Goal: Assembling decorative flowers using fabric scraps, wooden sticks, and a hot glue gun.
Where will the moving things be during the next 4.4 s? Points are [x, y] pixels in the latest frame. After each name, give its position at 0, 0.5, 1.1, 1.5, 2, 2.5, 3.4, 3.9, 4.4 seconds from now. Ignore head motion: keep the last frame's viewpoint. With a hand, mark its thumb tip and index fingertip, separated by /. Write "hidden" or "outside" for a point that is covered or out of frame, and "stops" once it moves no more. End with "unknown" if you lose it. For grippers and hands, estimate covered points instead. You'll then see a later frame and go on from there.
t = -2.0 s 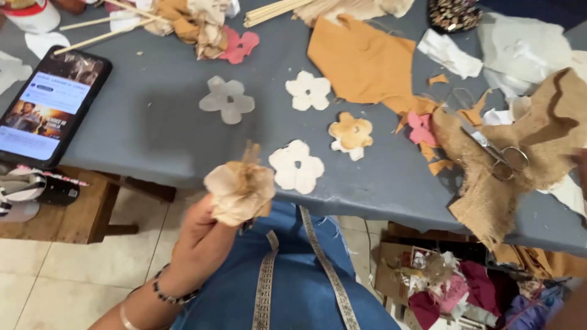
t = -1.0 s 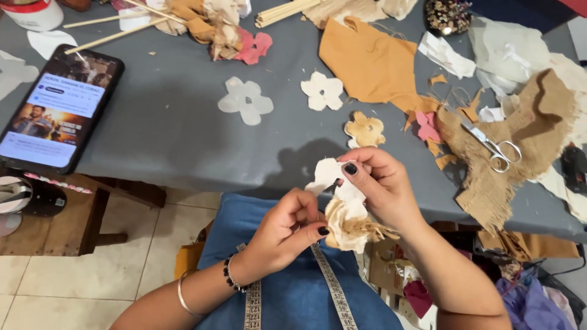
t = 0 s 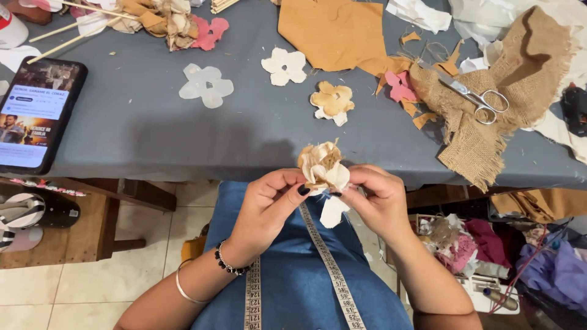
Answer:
fabric flower on wooden stick: [323, 169] [332, 192] [325, 176] [358, 214] [335, 170] [340, 171] [327, 167] [324, 164] [330, 173]
white five-petal fabric cutout: [334, 206] [340, 164] [322, 208] [325, 178] [316, 184] [327, 179] [318, 187] [314, 183] [322, 186]
left hand: [307, 184]/[313, 185] [310, 203]/[313, 203] [302, 190]/[305, 187] [325, 214]/[327, 206] [313, 192]/[317, 191] [317, 189]/[316, 192] [308, 190]/[308, 170] [310, 187]/[313, 167] [315, 194]/[315, 173]
right hand: [334, 190]/[338, 180] [343, 175]/[332, 174] [327, 197]/[329, 182] [332, 189]/[331, 184] [331, 185]/[330, 180] [342, 185]/[334, 179] [357, 184]/[356, 177] [329, 190]/[339, 186] [336, 186]/[344, 186]

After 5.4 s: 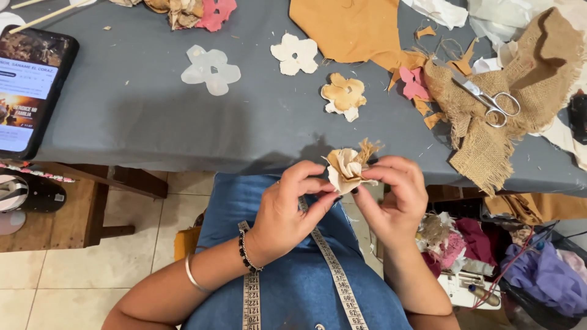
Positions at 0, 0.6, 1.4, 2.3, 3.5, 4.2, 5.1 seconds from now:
fabric flower on wooden stick: [347, 169] [350, 168] [341, 181] [311, 236] [299, 221] [300, 244] [305, 253]
white five-petal fabric cutout: [342, 182] [350, 184] [332, 191] [302, 240] [298, 210] [308, 240] [313, 247]
left hand: [335, 195]/[324, 166] [335, 194]/[348, 193] [334, 196]/[336, 198] [299, 234]/[306, 220] [279, 216]/[290, 224] [293, 240]/[300, 232] [294, 245]/[309, 243]
right hand: [355, 181]/[369, 171] [349, 182]/[364, 178] [355, 208]/[355, 198] [304, 261]/[308, 206] [314, 236]/[315, 214] [320, 241]/[314, 228] [324, 238]/[318, 245]

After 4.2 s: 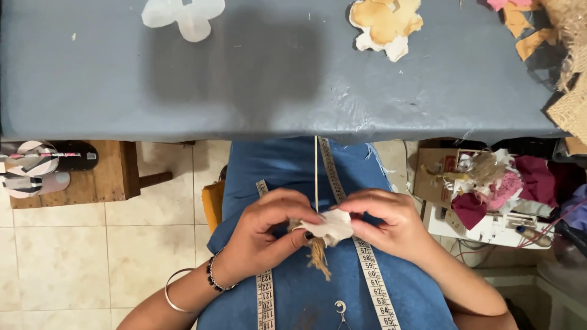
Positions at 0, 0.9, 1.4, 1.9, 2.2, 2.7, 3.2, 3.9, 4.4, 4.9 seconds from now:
fabric flower on wooden stick: [321, 231] [327, 237] [315, 223] [317, 218] [319, 218] [309, 197] [318, 209] [326, 211] [313, 194] [317, 212]
white five-petal fabric cutout: [330, 225] [337, 231] [313, 209] [316, 208] [317, 209] [306, 186] [312, 199] [317, 206] hidden hidden
left hand: [311, 231]/[320, 220] [314, 229]/[332, 230] [303, 210]/[313, 192] [303, 212]/[305, 199] [309, 213]/[313, 201] [294, 196]/[296, 179] [303, 211]/[302, 193] [312, 212]/[310, 207] [300, 195]/[301, 181] [311, 219]/[310, 189]
right hand: [346, 224]/[339, 207] [351, 217]/[344, 225] [338, 245]/[318, 202] [326, 220]/[321, 199] [326, 217]/[324, 203] [329, 228]/[332, 172] [325, 222]/[321, 179] [322, 212]/[320, 193] [325, 203]/[329, 180] [329, 206]/[327, 198]

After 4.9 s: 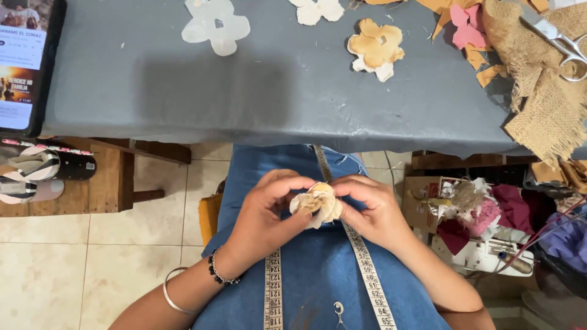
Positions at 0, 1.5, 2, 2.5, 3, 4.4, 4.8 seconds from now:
fabric flower on wooden stick: [316, 204] [329, 184] [353, 167] [341, 165] [352, 109] [327, 223] [323, 219]
left hand: [312, 210]/[311, 183] [313, 192]/[318, 173] [345, 202]/[334, 161] [345, 183]/[335, 162] [343, 147]/[341, 131] [324, 214]/[329, 208] [319, 213]/[322, 207]
right hand: [328, 200]/[326, 193] [332, 199]/[331, 194] [338, 184]/[339, 179] [330, 183]/[338, 190] [328, 170]/[328, 167] [334, 199]/[338, 200] [349, 190]/[346, 199]

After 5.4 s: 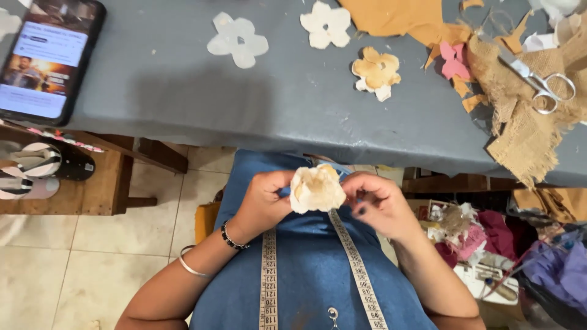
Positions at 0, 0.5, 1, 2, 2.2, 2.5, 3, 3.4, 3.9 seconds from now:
fabric flower on wooden stick: [316, 189] [320, 168] [336, 199] [340, 201] [341, 193] [343, 189] [373, 184] [496, 203] [581, 201]
left hand: [313, 197]/[312, 182] [322, 185]/[317, 161] [326, 198]/[325, 185] [330, 198]/[330, 193] [324, 197]/[327, 195] [328, 193]/[329, 191] [352, 191]/[356, 184] [470, 207]/[479, 202] [560, 207]/[566, 199]
right hand: [345, 210]/[340, 198] [320, 201]/[322, 198] [331, 200]/[336, 202] [333, 203]/[337, 199] [334, 204]/[338, 198] [352, 206]/[373, 194] [382, 204]/[381, 198] outside outside

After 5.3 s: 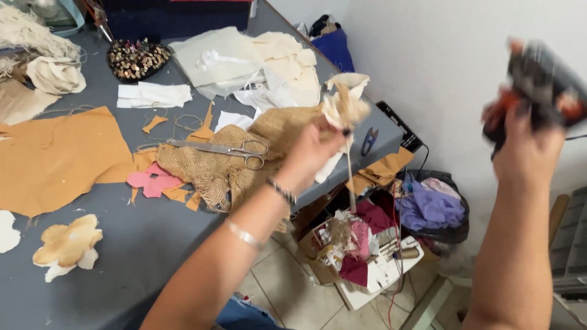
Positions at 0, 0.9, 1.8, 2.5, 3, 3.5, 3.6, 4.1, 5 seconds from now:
fabric flower on wooden stick: [345, 108] [357, 204] [361, 207] [360, 213] [360, 218] [271, 267] [248, 281] outside outside
black hot glue gun: [539, 87] [419, 227] [409, 229] [410, 236] [414, 235] [338, 133] [328, 135] [267, 165] hidden
left hand: [346, 140]/[345, 128] [336, 212]/[341, 210] [323, 217]/[328, 219] [318, 226]/[325, 228] [321, 228]/[340, 222] [250, 282]/[260, 269] [228, 294]/[235, 285] outside outside
right hand: [521, 99]/[519, 68] [418, 242]/[417, 210] [413, 234]/[423, 210] [417, 242]/[419, 214] [434, 225]/[427, 209] [364, 150]/[349, 123] [362, 145]/[341, 114] outside/[182, 315] outside

